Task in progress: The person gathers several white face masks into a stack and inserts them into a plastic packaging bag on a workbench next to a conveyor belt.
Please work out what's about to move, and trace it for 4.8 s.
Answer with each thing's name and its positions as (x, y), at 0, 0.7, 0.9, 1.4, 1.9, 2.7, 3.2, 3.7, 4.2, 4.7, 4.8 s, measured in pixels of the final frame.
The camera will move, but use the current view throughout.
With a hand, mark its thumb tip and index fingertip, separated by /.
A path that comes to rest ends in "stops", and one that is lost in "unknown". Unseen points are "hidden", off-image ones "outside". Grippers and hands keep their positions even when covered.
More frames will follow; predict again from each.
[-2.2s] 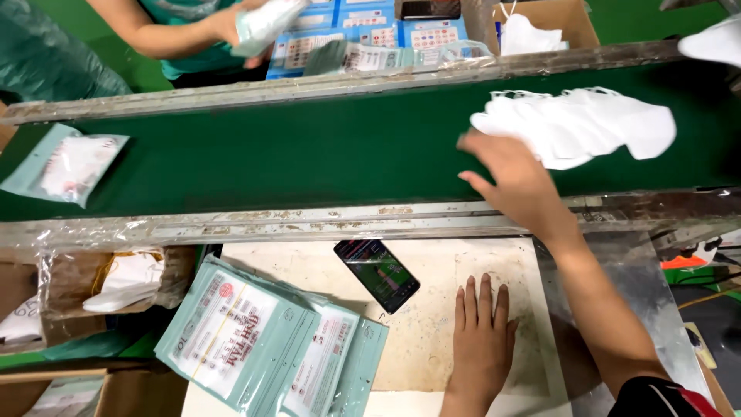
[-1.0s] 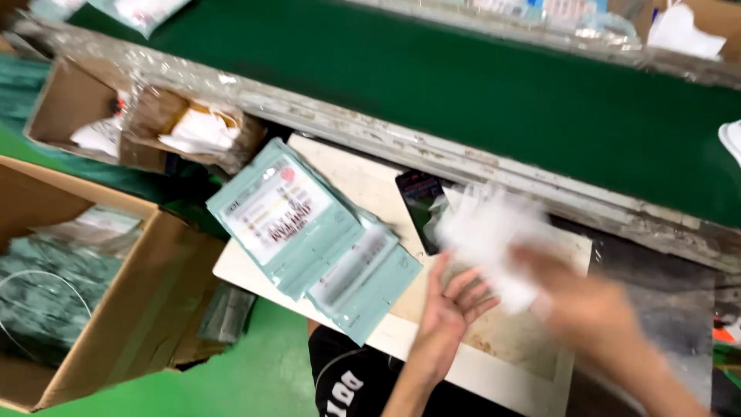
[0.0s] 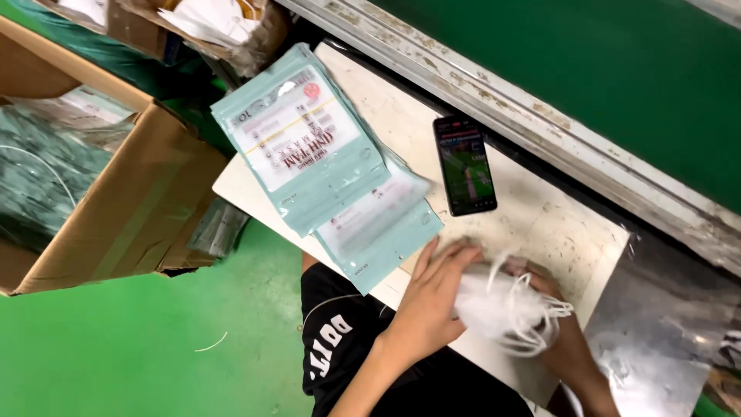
stack of white face masks: (505, 306) (491, 306) (482, 293) (493, 289) (490, 292) (512, 329) (531, 306) (540, 303) (467, 316) (489, 382) (485, 353)
teal plastic packaging bag: (373, 218) (373, 218) (373, 218) (373, 218) (368, 217) (434, 257) (456, 223) (523, 257) (479, 306) (476, 367) (471, 349)
left hand: (476, 313)/(479, 251) (472, 330)/(466, 260) (461, 320)/(450, 245) (489, 342)/(468, 285) (377, 267)/(378, 233) (462, 316)/(463, 290) (504, 305)/(509, 274) (556, 350)/(547, 341) (520, 371)/(520, 384) (498, 382)/(493, 364) (481, 366)/(484, 353)
right hand: (513, 324)/(553, 265) (479, 313)/(477, 281) (477, 314)/(478, 290) (489, 315)/(495, 285) (485, 304)/(496, 283) (496, 322)/(502, 300) (519, 331)/(529, 299) (569, 316)/(568, 297) (491, 330)/(488, 322) (496, 371)/(493, 341) (514, 350)/(510, 329)

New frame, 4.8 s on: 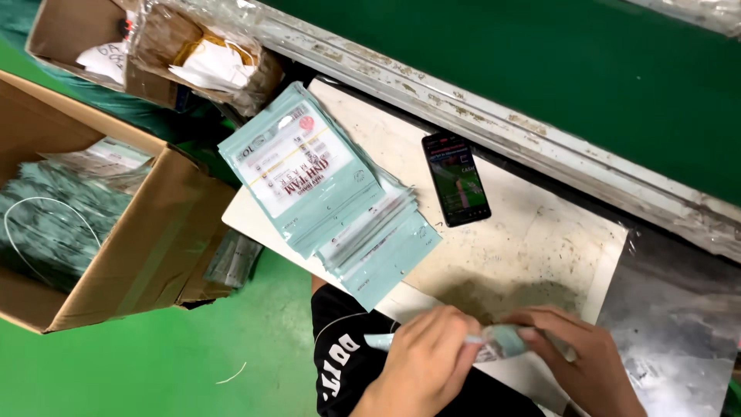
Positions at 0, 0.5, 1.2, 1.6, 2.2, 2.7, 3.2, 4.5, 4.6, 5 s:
stack of white face masks: (486, 346) hidden hidden (477, 345) (556, 51) (556, 51) hidden hidden hidden hidden
teal plastic packaging bag: (475, 344) (486, 363) (460, 358) (488, 330) (571, 64) stops
left hand: (481, 357)/(482, 343) (478, 368)/(481, 349) (411, 378)/(406, 363) (376, 368)/(370, 322) (499, 297)/(499, 262) (509, 271)/(498, 230) (506, 272)/(498, 233) (486, 301)/(466, 276) (487, 302)/(467, 280) (498, 308)/(488, 281)
right hand: (522, 346)/(515, 324) (504, 362)/(499, 343) (502, 356)/(495, 343) (542, 342)/(541, 318) (593, 176)/(602, 154) (599, 156)/(602, 138) (599, 159)/(603, 141) (508, 297)/(502, 284) (504, 296)/(501, 282) (512, 254)/(515, 246)

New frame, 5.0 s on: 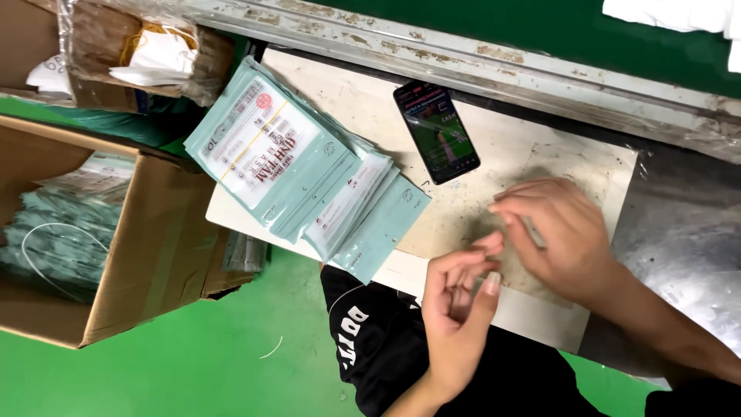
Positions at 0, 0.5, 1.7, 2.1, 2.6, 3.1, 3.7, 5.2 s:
stack of white face masks: (677, 15) (677, 15) (677, 15) (677, 15) (677, 15) (677, 15) (677, 15) (445, 229)
left hand: (492, 281)/(476, 255) (481, 276)/(448, 247) (468, 271)/(460, 256) (471, 273)/(472, 265) (487, 265)/(499, 239) (513, 251)/(516, 222) (510, 257)/(511, 230) (472, 251)/(457, 223)
right hand: (501, 220)/(502, 212) (499, 261)/(499, 249) (505, 257)/(503, 250) (493, 269)/(482, 255) (516, 219)/(506, 212) (545, 181)/(527, 179) outside (500, 294)/(501, 231)

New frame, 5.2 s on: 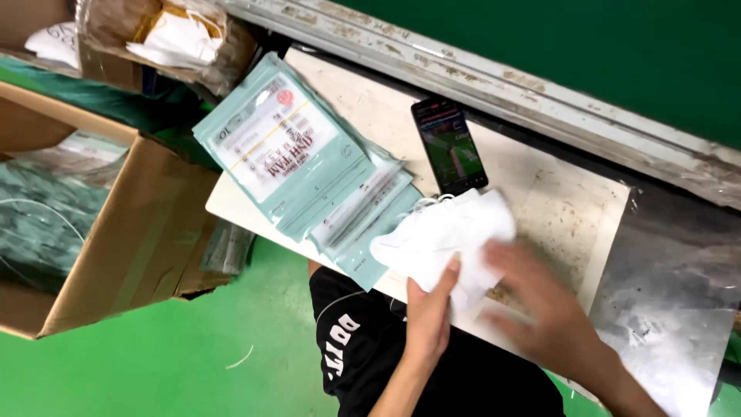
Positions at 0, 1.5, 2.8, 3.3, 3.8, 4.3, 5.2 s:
stack of white face masks: (449, 241) (534, 257) (476, 221) (486, 227) (486, 233) (476, 228) (476, 227)
left hand: (458, 271)/(444, 243) (512, 294)/(498, 228) (445, 219)/(469, 179) (448, 225)/(477, 185) (451, 229)/(478, 185) (444, 223)/(467, 182) (446, 221)/(470, 181)
right hand: (482, 315)/(491, 253) (531, 292)/(572, 234) (483, 288)/(538, 227) (474, 292)/(531, 222) (474, 307)/(517, 251) (472, 285)/(528, 221) (472, 289)/(517, 227)

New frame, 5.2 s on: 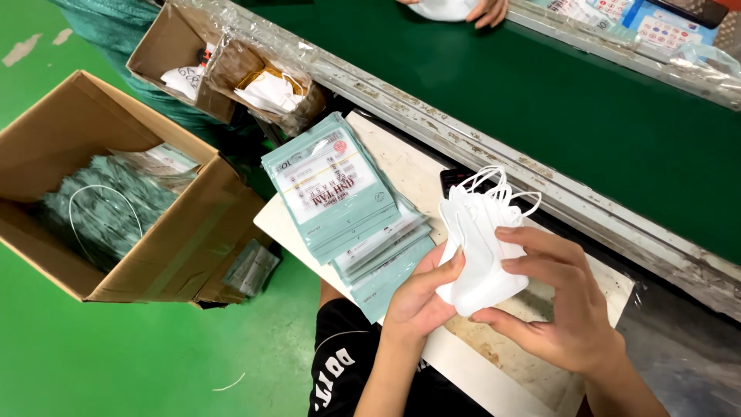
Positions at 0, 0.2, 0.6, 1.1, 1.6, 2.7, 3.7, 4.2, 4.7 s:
stack of white face masks: (480, 247) (478, 247) (281, 249) (163, 281) (285, 220) (520, 321) (540, 322) (515, 338) (503, 352)
single white face mask: hidden hidden (247, 105) (254, 79) (335, 91) hidden hidden hidden hidden
teal plastic packaging bag: (377, 241) (377, 241) (377, 241) (377, 241) (377, 241) (377, 241) (393, 256) (394, 247) (393, 282)
left hand: (457, 257)/(482, 231) (453, 257)/(478, 228) (281, 271)/(277, 241) (164, 304)/(166, 272) (288, 236)/(268, 221) (502, 344)/(493, 291) (398, 304)/(404, 271) (402, 289)/(405, 269) (441, 343)/(436, 313)
right hand: (473, 314)/(514, 258) (475, 320)/(502, 267) (397, 240)/(395, 206) (279, 104)/(260, 94) (380, 126)/(372, 123) (518, 349)/(525, 312) (528, 333)/(539, 313) (514, 361)/(517, 338) (488, 367)/(489, 330)

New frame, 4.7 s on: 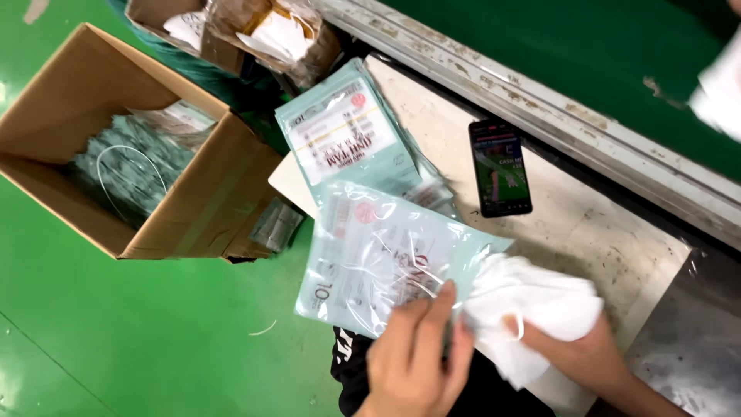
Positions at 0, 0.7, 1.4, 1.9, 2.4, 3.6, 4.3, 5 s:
stack of white face masks: (533, 310) (486, 330) (512, 249) hidden hidden (582, 7) outside outside
teal plastic packaging bag: (391, 261) (409, 290) (534, 255) (468, 291) hidden outside outside outside
left hand: (455, 316)/(447, 287) (470, 329)/(465, 318) (607, 341)/(569, 328) (598, 329)/(595, 316) (477, 262)/(475, 257) (453, 279)/(420, 256) (627, 326)/(644, 287) (626, 323)/(641, 286)
right hand: (515, 327)/(518, 287) (477, 332)/(475, 257) (573, 321)/(579, 254) (595, 252)/(588, 227) (477, 263)/(467, 284) (723, 55)/outside outside outside

